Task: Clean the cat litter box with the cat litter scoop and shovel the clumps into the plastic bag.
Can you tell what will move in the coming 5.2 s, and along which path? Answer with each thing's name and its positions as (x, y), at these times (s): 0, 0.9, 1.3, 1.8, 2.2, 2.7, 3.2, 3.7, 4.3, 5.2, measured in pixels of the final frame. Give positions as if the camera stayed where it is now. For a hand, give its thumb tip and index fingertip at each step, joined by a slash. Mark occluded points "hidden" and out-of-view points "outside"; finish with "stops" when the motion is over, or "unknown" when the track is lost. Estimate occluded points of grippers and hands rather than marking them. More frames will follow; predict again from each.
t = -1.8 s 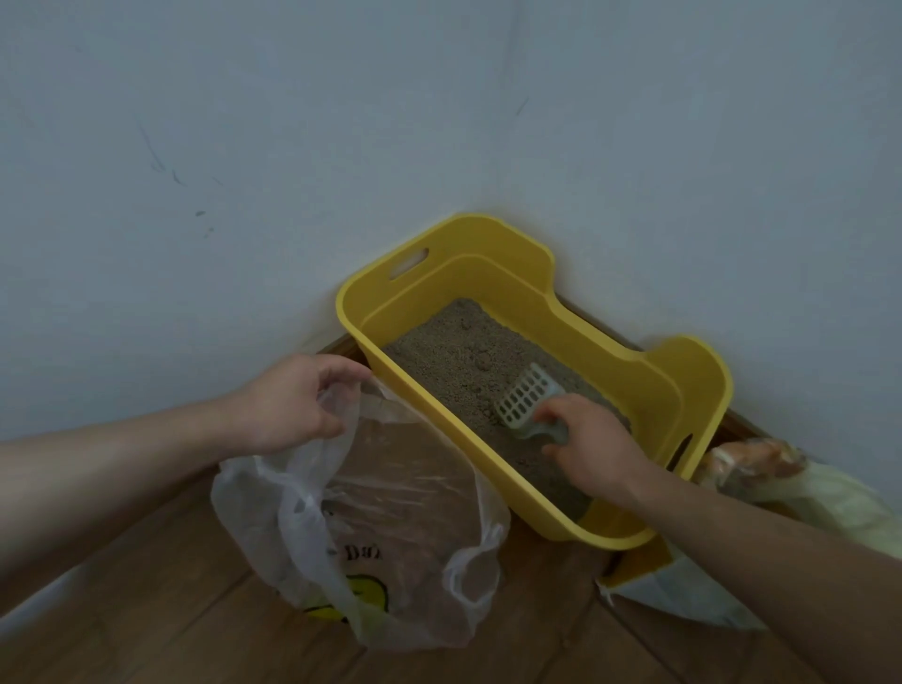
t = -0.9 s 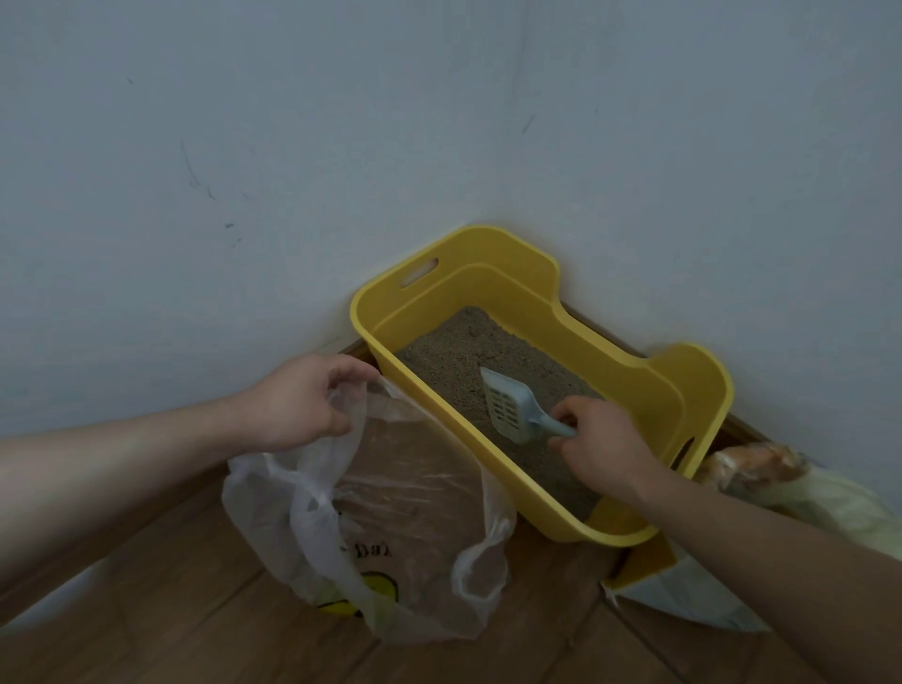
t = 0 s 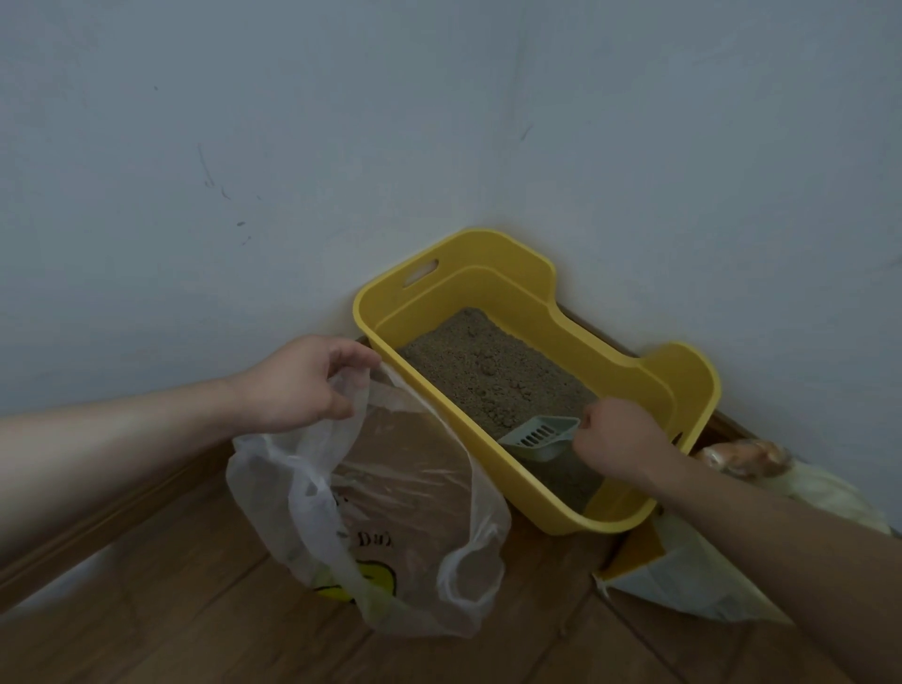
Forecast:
light blue slotted litter scoop: (547, 437) (563, 446) (548, 444) (507, 408) (476, 377) (449, 360) (462, 352) (485, 351) (487, 358) (400, 453)
translucent plastic bag with yellow smiley: (375, 501) (390, 515) (390, 511) (383, 496) (376, 473) (371, 470) (372, 476) (364, 489) (373, 496) (358, 507)
left hand: (351, 411)/(377, 359) (372, 415)/(394, 359) (369, 411)/(393, 358) (364, 400)/(389, 349) (357, 389)/(381, 341) (358, 389)/(380, 342) (358, 387)/(380, 338) (355, 394)/(379, 344) (351, 392)/(381, 352) (334, 399)/(378, 352)
right hand: (582, 430)/(582, 445) (595, 446)/(599, 443) (575, 448)/(583, 447) (535, 415)/(538, 418) (503, 385)/(501, 387) (477, 373)/(470, 377) (502, 373)/(494, 373) (527, 374)/(520, 372) (538, 376)/(529, 362) (466, 437)/(444, 424)

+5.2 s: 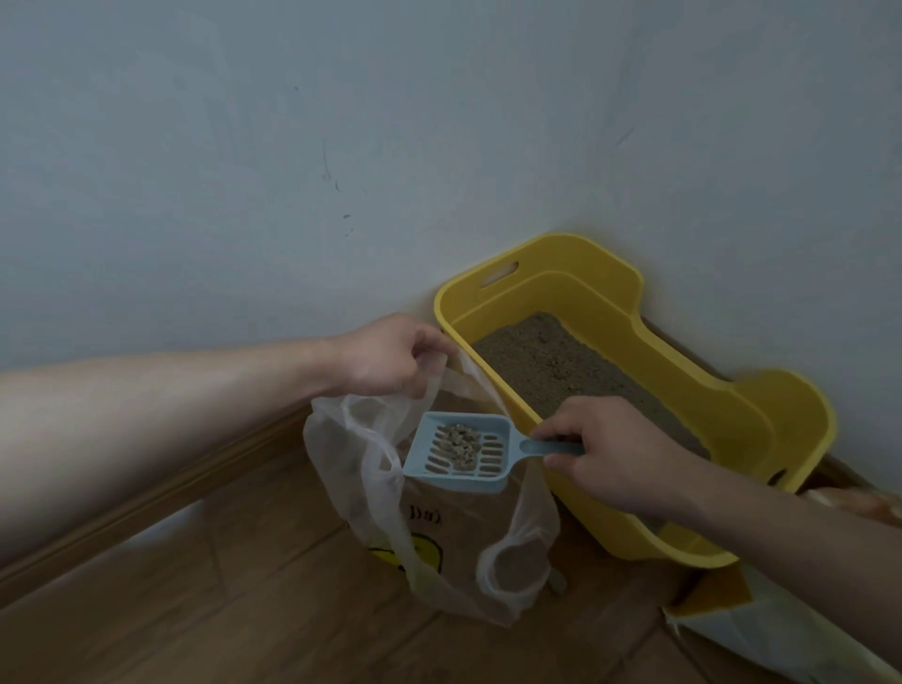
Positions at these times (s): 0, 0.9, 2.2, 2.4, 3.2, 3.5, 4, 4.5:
light blue slotted litter scoop: (476, 451) (471, 447) (549, 389) (594, 393) (646, 446) (635, 434) (606, 403) (574, 366)
translucent plastic bag with yellow smiley: (430, 499) (426, 498) (429, 488) (432, 483) (441, 481) (443, 478) (445, 469) (444, 458)
left hand: (415, 390)/(459, 349) (401, 396)/(450, 358) (415, 389)/(456, 346) (419, 389)/(461, 344) (449, 381)/(485, 342) (460, 381)/(491, 348) stops
right hand: (545, 444)/(521, 428) (532, 430)/(520, 441) (606, 420)/(599, 396) (648, 422)/(640, 408) (679, 456)/(685, 456) (668, 447)/(671, 446) (638, 416)/(639, 421) (600, 380)/(599, 385)

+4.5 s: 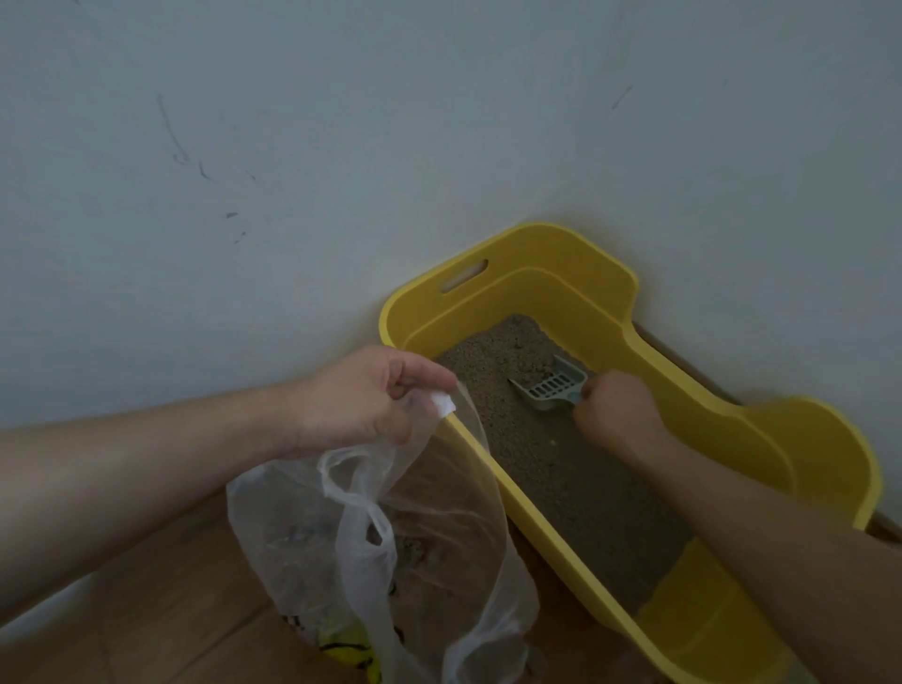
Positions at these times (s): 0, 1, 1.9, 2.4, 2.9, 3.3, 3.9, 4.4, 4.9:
light blue slotted litter scoop: (557, 386) (534, 352) (527, 348) (529, 349) (538, 348) (547, 345) (517, 410) (452, 530) (421, 550)
translucent plastic bag with yellow smiley: (388, 543) (390, 511) (392, 520) (390, 526) (385, 541) (374, 554) (359, 590) (349, 591) (341, 602)
left hand: (401, 437)/(454, 386) (394, 412)/(448, 373) (395, 415)/(445, 372) (394, 415)/(445, 368) (362, 423)/(419, 365) (332, 441)/(399, 381) (305, 480)/(389, 403) (297, 483)/(370, 407) (289, 490)/(365, 409)
right hand: (587, 404)/(586, 409) (565, 376)/(559, 369) (566, 376)/(563, 357) (573, 377)/(566, 358) (588, 379)/(578, 360) (608, 378)/(597, 348) (607, 436)/(584, 407) (554, 548)/(525, 510) (519, 544)/(485, 506)

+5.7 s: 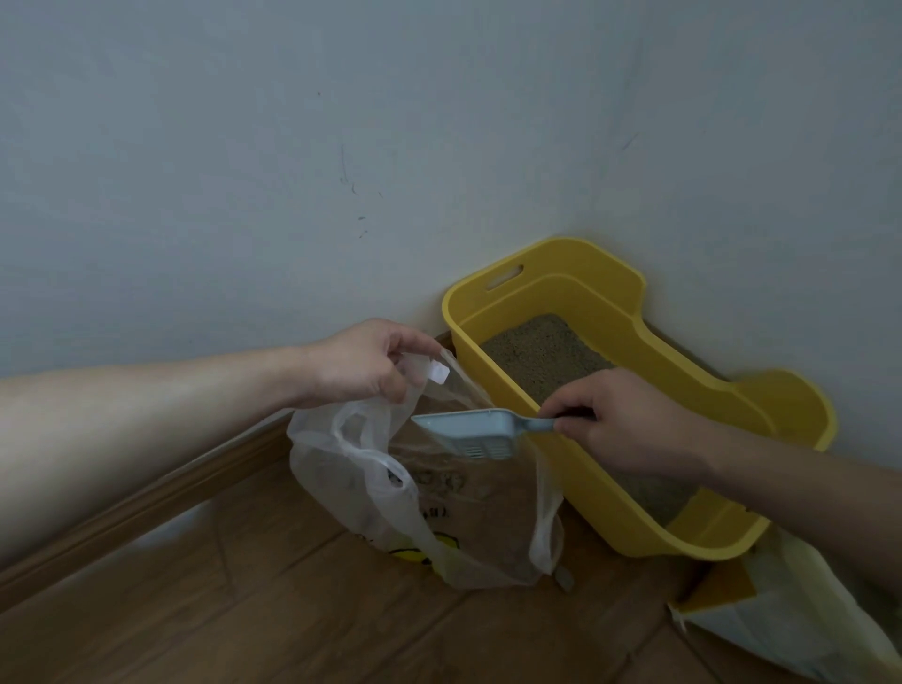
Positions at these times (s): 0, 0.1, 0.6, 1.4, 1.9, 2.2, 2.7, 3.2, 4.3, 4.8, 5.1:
light blue slotted litter scoop: (483, 430) (483, 430) (480, 432) (519, 381) (560, 332) (556, 325) (552, 332) (535, 350) (536, 360) stops
translucent plastic bag with yellow smiley: (427, 482) (427, 482) (427, 484) (430, 477) (445, 464) (453, 459) (453, 446) (453, 450) (431, 476) (417, 470) (408, 468)
left hand: (398, 402)/(445, 354) (397, 403)/(443, 356) (397, 404)/(441, 355) (399, 396)/(445, 352) (436, 385)/(474, 342) (454, 378)/(490, 335) (457, 375)/(497, 336) (456, 382)/(496, 341) (393, 406)/(433, 361) (371, 397)/(397, 354) (370, 381)/(392, 333)
right hand: (552, 413)/(534, 421) (552, 414)/(533, 421) (548, 411)/(531, 425) (589, 391)/(581, 398) (597, 365)/(589, 357) (580, 359)/(576, 351) (555, 356)/(563, 350) (527, 374)/(543, 356) (499, 456)/(483, 425) (506, 518)/(506, 507) (490, 466)/(492, 432)

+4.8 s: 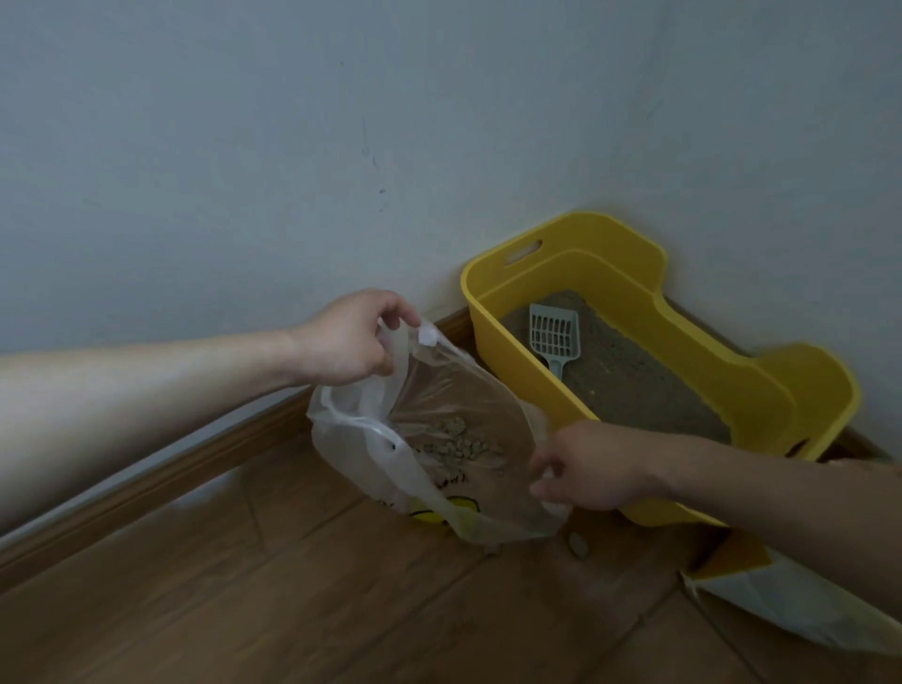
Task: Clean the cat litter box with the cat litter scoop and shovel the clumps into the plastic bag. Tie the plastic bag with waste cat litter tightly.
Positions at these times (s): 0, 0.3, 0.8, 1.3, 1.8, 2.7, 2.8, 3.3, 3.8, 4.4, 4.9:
translucent plastic bag with yellow smiley: (438, 437) (429, 434) (442, 436) (454, 442) (439, 415) (434, 413) (435, 414) (447, 412) (432, 423) (439, 434) (443, 416)
left hand: (393, 367)/(418, 325) (392, 351)/(414, 305) (451, 305)/(456, 262) (455, 295)/(463, 256) (525, 279)/(506, 206) (502, 273)/(487, 305) (497, 259)/(489, 286) (515, 245)/(480, 280) (495, 311)/(473, 262) (523, 351)/(507, 248) (492, 321)/(494, 280)
right hand: (525, 484)/(524, 474) (510, 432)/(511, 401) (464, 353)/(465, 329) (458, 380)/(469, 385) (485, 281)/(506, 299) (479, 291)/(473, 266) (480, 311)/(470, 286) (474, 271)/(491, 322) (460, 282)/(465, 268) (456, 280)/(468, 304) (493, 266)/(488, 297)

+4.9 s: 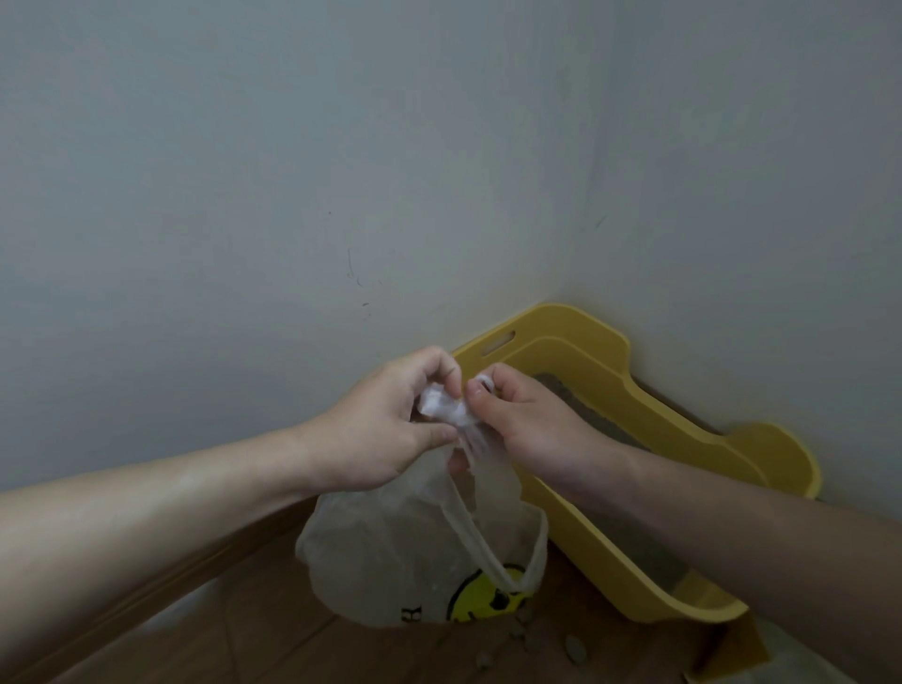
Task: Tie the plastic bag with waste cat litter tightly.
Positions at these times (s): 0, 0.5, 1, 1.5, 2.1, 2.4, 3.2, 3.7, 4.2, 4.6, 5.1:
translucent plastic bag with yellow smiley: (421, 526) (422, 531) (431, 523) (421, 530) (427, 479) (442, 387) (461, 405) (467, 421) (486, 423) (484, 455) (500, 470)
left hand: (463, 429)/(462, 396) (468, 431)/(456, 412) (462, 415)/(473, 388) (455, 413)/(450, 380) (463, 329)/(472, 319) (442, 245)/(444, 236) (390, 329)/(394, 338) (386, 357)/(386, 365) (401, 354)/(400, 363) (447, 293)/(453, 293) (538, 302)/(539, 298)
right hand: (462, 378)/(460, 404) (455, 386)/(465, 392) (457, 387)/(459, 435) (464, 414)/(470, 397) (469, 343)/(481, 348) (551, 249)/(561, 268) (675, 333)/(674, 351) (683, 363)/(679, 380) (712, 383)/(704, 394) (673, 310)/(668, 331) (560, 307)/(555, 325)

